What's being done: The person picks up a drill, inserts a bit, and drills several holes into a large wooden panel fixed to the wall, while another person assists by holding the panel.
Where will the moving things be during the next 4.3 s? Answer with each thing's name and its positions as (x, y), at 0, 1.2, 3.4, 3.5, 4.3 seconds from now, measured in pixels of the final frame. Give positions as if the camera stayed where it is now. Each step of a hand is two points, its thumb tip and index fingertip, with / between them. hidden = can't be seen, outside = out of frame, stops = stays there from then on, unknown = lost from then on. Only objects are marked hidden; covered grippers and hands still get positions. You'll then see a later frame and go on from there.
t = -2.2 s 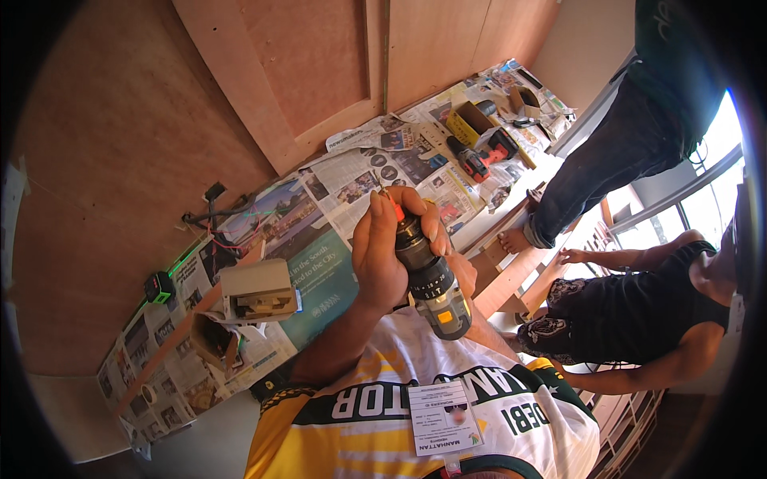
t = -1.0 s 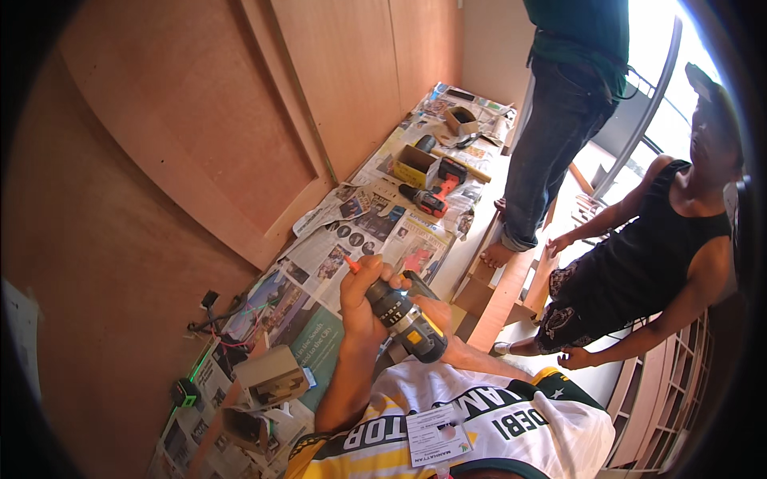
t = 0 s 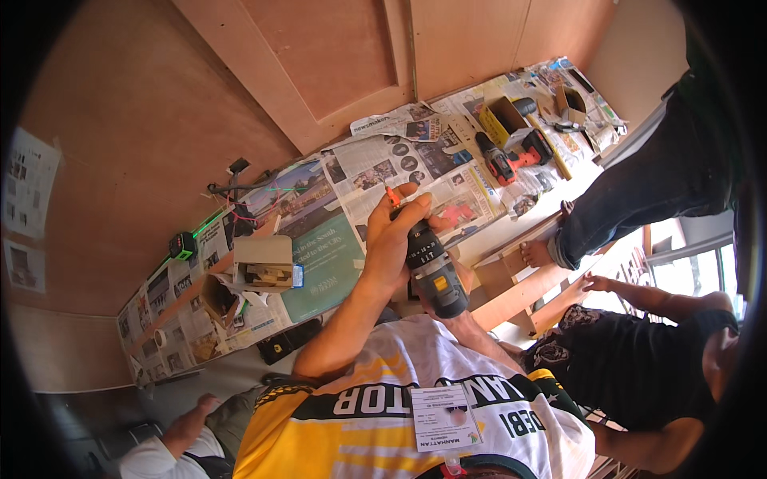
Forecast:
black and yellow cordless drill: (434, 273) (436, 148) (437, 150) (436, 151) (445, 59)
left hand: (423, 198)/(419, 189) (394, 111)/(370, 112) outside outside outside
right hand: (415, 278)/(424, 263) (423, 146)/(424, 147) (425, 153)/(421, 151) (425, 156)/(421, 155) (435, 67)/(437, 66)

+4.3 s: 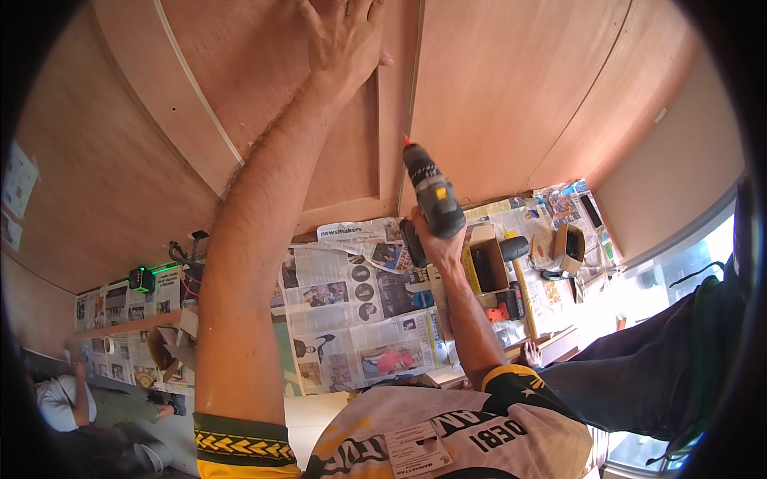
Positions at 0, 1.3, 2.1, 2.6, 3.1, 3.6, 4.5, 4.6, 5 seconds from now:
black and yellow cordless drill: (434, 201) (460, 158) (432, 145) (537, 134) outside outside outside outside outside
left hand: (382, 57)/outside (391, 56)/outside (381, 39)/outside (393, 61)/outside (395, 62)/outside (398, 61)/outside (406, 54)/outside (406, 48)/outside (392, 27)/outside
right hand: (416, 211)/(422, 206) (434, 174)/(444, 166) (417, 160)/(427, 158) (501, 148)/(511, 129) outside outside outside outside outside

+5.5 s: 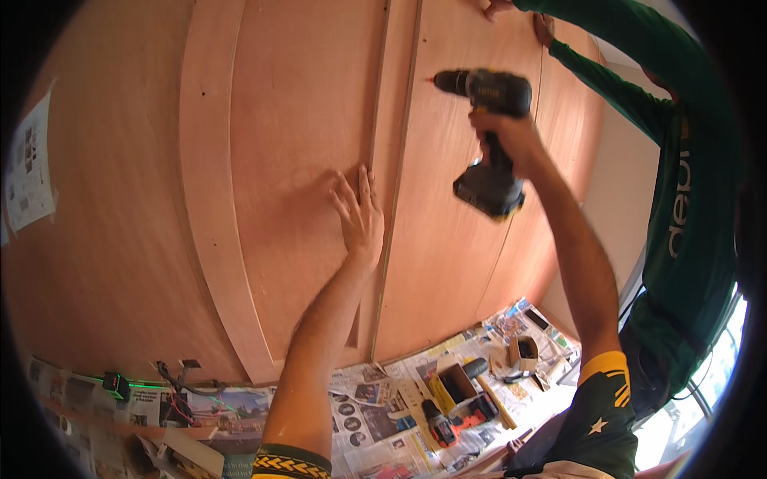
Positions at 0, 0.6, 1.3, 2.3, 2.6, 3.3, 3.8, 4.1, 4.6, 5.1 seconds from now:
black and yellow cordless drill: (494, 114) (431, 38) (354, 97) (369, 94) (372, 115) outside hidden hidden hidden hidden
right hand: (473, 122)/(474, 119) (451, 34)/(455, 36) (464, 32)/(470, 33) (457, 30)/(463, 34) (453, 33)/(461, 35) (494, 8)/(494, 11) outside/(514, 3) outside outside outside/(500, 10)

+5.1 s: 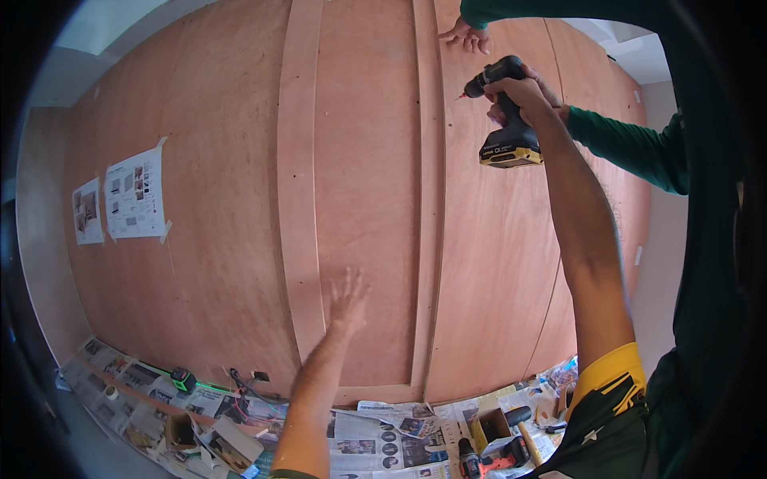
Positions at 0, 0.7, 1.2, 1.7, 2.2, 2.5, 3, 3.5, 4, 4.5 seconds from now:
black and yellow cordless drill: (506, 98) (307, 103) stops
left hand: (362, 324)/(368, 283) (310, 267)/(290, 220) (321, 273)/(296, 218) (322, 276)/(298, 220) (319, 275)/(296, 219) (329, 275)/(306, 216) (321, 276)/(296, 219) stops
right hand: (514, 63)/(489, 92) (445, 79)/(440, 55) (368, 13)/(371, 6) (396, 200)/(435, 163) (393, 214)/(441, 181) (427, 172)/(454, 139) (407, 104)/(421, 82) (394, 72)/(401, 43) (425, 200)/(453, 181) (426, 199)/(450, 183)

